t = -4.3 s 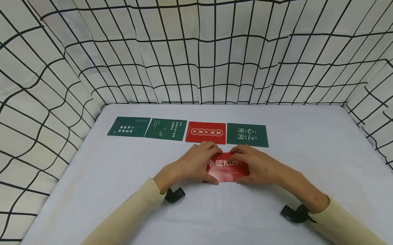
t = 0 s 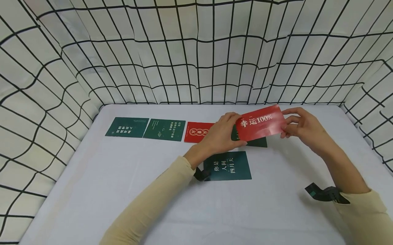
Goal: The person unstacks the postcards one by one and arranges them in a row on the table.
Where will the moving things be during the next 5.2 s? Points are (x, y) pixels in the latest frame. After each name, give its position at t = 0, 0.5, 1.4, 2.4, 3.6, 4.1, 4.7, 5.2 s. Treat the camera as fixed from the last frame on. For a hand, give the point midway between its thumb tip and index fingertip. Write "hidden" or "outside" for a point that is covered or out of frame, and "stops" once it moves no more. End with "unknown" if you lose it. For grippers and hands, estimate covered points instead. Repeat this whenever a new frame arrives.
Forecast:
red postcard with 幸运100% text: (260, 123) (262, 122) (267, 120) (268, 121) (275, 121) (284, 126) (290, 130) (289, 130)
left hand: (236, 130) (236, 129) (240, 127) (242, 127) (248, 127) (255, 130) (262, 133) (261, 133)
right hand: (274, 118) (275, 117) (278, 117) (280, 118) (286, 118) (295, 124) (301, 125) (300, 127)

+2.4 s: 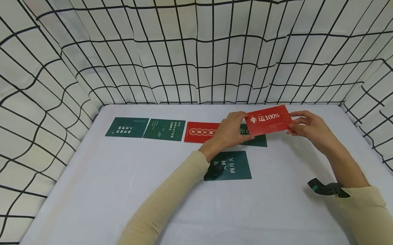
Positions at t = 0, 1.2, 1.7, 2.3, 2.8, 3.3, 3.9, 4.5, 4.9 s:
red postcard with 幸运100% text: (268, 120) (275, 121) (283, 126) (290, 129) (289, 130) stops
left hand: (242, 127) (248, 127) (255, 130) (261, 132) (261, 132) (261, 132) (260, 133) (247, 144) (233, 151)
right hand: (280, 118) (286, 118) (295, 123) (301, 125) (299, 126) (297, 127) (297, 124) (276, 123) (257, 134)

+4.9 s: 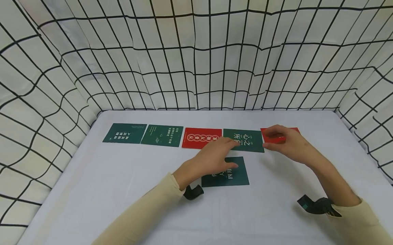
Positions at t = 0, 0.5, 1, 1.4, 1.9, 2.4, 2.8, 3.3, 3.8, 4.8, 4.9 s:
green postcard with 你是人间四月天 text: (225, 171) (225, 171) (225, 171) (225, 171) (226, 171) (226, 171) (229, 176) (232, 171) (241, 156) (251, 138) (252, 137)
left hand: (230, 156) (221, 163) (216, 167) (214, 171) (212, 172) (214, 172) (215, 172) (217, 168) (218, 156) (229, 142) (230, 141)
right hand: (254, 139) (241, 154) (234, 164) (231, 169) (229, 173) (229, 172) (233, 171) (235, 164) (244, 147) (263, 129) (264, 128)

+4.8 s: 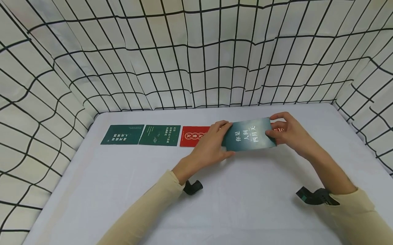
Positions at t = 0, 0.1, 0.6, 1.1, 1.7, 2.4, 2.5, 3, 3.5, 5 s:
green postcard with 你是人间四月天 text: (248, 135) (249, 133) (252, 129) (254, 126) (263, 122) (270, 120) (271, 120) (274, 120) (277, 120) (284, 119)
left hand: (226, 139) (227, 138) (230, 134) (232, 132) (235, 128) (241, 127) (242, 127) (246, 127) (248, 127) (255, 128)
right hand: (259, 124) (261, 124) (262, 123) (265, 121) (274, 116) (282, 114) (283, 114) (286, 114) (289, 114) (296, 115)

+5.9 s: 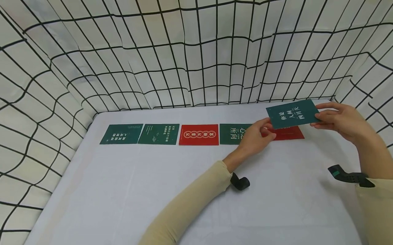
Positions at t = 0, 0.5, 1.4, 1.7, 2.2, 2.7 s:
green postcard with 你是人间四月天 text: (293, 114) (306, 113) (319, 117) (322, 118) (324, 123) (321, 126)
left hand: (264, 126) (280, 126) (292, 129) (296, 132) (301, 142) (301, 142)
right hand: (304, 110) (317, 109) (335, 115) (338, 116) (339, 122) (336, 124)

